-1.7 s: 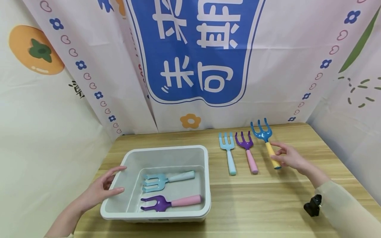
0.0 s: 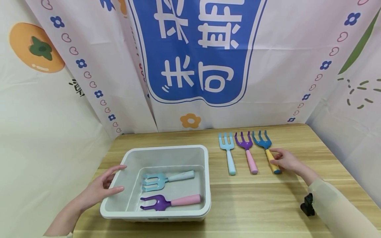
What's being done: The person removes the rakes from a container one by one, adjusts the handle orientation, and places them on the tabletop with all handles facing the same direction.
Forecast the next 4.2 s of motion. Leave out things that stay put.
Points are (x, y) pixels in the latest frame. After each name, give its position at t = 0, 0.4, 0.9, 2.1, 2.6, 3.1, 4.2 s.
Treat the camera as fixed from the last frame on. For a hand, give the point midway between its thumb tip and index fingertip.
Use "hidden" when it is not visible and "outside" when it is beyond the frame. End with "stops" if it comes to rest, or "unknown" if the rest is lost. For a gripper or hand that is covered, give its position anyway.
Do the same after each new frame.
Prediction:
right hand: (265, 156) (267, 152) (260, 145) (185, 144) (164, 159) (165, 171) (171, 181)

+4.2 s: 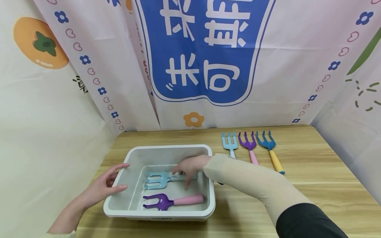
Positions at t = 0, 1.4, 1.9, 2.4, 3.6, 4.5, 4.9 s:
light blue toy rake: (171, 178) (172, 180) (172, 180) (172, 179) (170, 159) (200, 137) (224, 134)
right hand: (174, 180) (178, 179) (179, 178) (179, 178) (178, 159) (208, 143) (231, 143)

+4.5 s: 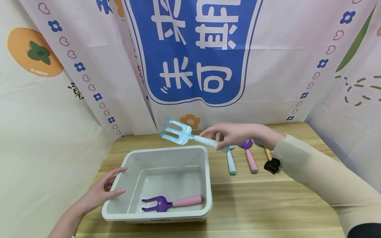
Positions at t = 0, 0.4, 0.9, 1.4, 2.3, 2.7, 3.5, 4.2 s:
light blue toy rake: (195, 138) (218, 134) (249, 141) (265, 147) (285, 145) (285, 145) stops
right hand: (202, 144) (225, 143) (252, 150) (267, 158) (283, 154) stops

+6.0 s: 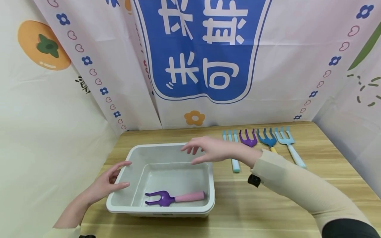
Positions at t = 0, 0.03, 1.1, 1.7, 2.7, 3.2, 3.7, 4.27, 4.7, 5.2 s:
purple rake with pink handle: (175, 199) (175, 199) (175, 199) (175, 198) (175, 196) (177, 184) (177, 185) (177, 186) (176, 185) (175, 183)
right hand: (181, 158) (180, 158) (169, 187) (173, 196) (173, 192) (173, 182) (179, 180) stops

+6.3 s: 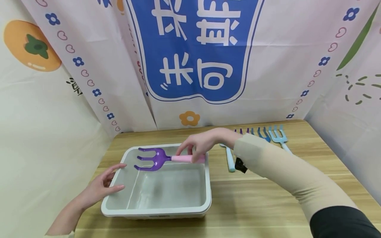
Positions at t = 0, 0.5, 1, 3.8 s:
purple rake with pink handle: (171, 159) (193, 145) (226, 138) hidden
right hand: (180, 159) (200, 150) (233, 145) unknown

